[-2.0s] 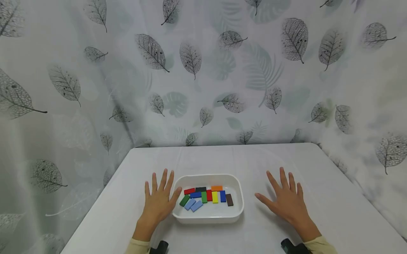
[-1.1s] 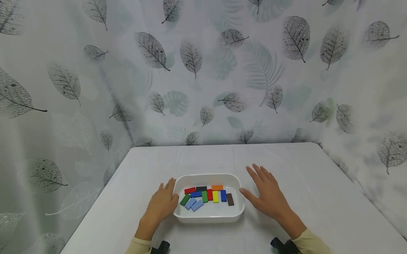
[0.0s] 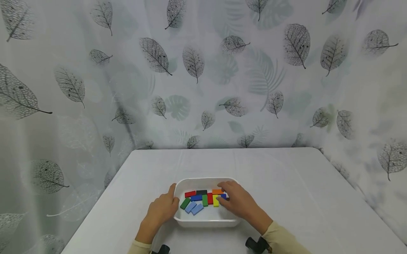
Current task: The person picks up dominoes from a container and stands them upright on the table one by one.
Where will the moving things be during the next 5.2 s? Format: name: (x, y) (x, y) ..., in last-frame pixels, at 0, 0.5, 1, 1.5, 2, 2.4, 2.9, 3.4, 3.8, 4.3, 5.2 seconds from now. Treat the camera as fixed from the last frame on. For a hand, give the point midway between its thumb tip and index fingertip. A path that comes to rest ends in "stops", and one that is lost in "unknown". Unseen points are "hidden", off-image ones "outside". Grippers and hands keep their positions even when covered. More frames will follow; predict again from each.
yellow domino: (216, 201) (216, 201) (215, 199) (215, 200) (214, 201) (213, 199) (214, 195) (215, 192) (217, 189) (221, 186) (229, 179)
right hand: (219, 193) (213, 196) (214, 200) (214, 203) (213, 203) (214, 203) (214, 197) (215, 193) (218, 191) (221, 188) (230, 181)

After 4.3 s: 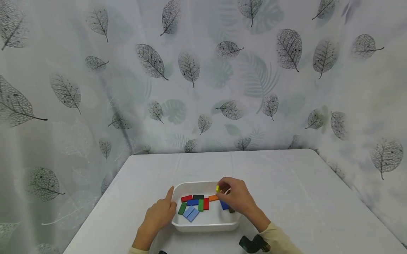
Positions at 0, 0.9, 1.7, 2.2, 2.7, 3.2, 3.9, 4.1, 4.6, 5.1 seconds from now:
yellow domino: (218, 189) (226, 182) (230, 179) (232, 179) (234, 177) (237, 177) (239, 177) (240, 177) (241, 179) (243, 181)
right hand: (218, 191) (227, 184) (231, 181) (233, 180) (236, 179) (238, 178) (240, 178) (241, 179) (243, 180) (245, 182)

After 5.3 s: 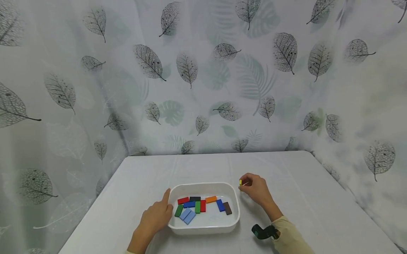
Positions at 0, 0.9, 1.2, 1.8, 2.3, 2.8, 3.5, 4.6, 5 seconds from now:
right hand: (242, 185) (242, 188) (242, 189) (243, 189) (243, 190) (245, 179) (219, 191) (216, 200) (218, 202)

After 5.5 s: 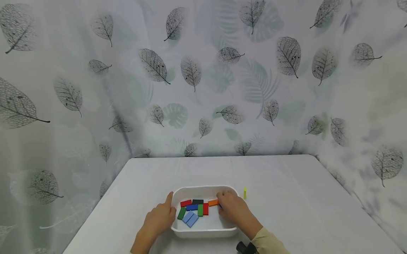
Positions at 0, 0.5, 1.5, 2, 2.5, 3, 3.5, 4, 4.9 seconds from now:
dark blue domino: hidden hidden (219, 205) (220, 204) (220, 202) (220, 203) (219, 202) (218, 201) (223, 193)
right hand: (221, 205) (220, 207) (218, 207) (218, 206) (217, 205) (217, 205) (217, 204) (217, 203) (222, 195)

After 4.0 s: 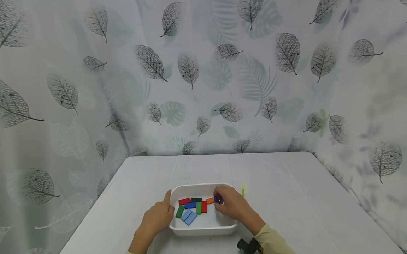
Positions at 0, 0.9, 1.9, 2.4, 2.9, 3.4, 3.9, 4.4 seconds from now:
dark blue domino: (217, 200) (221, 192) (230, 184) (238, 179) (240, 175) (243, 177) (246, 180) (247, 183)
right hand: (216, 201) (221, 193) (230, 185) (238, 181) (241, 177) (245, 178) (247, 181) (247, 185)

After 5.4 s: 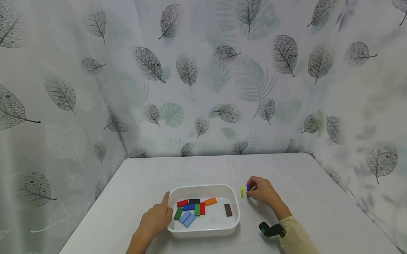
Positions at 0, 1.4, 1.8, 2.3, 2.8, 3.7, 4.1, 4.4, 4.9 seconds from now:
brown domino: (228, 210) (228, 210) (228, 210) (228, 210) (228, 210) hidden hidden hidden (217, 210)
right hand: (249, 191) (251, 188) (245, 186) (231, 190) (218, 203) (218, 209) (217, 208) (218, 208) (217, 211)

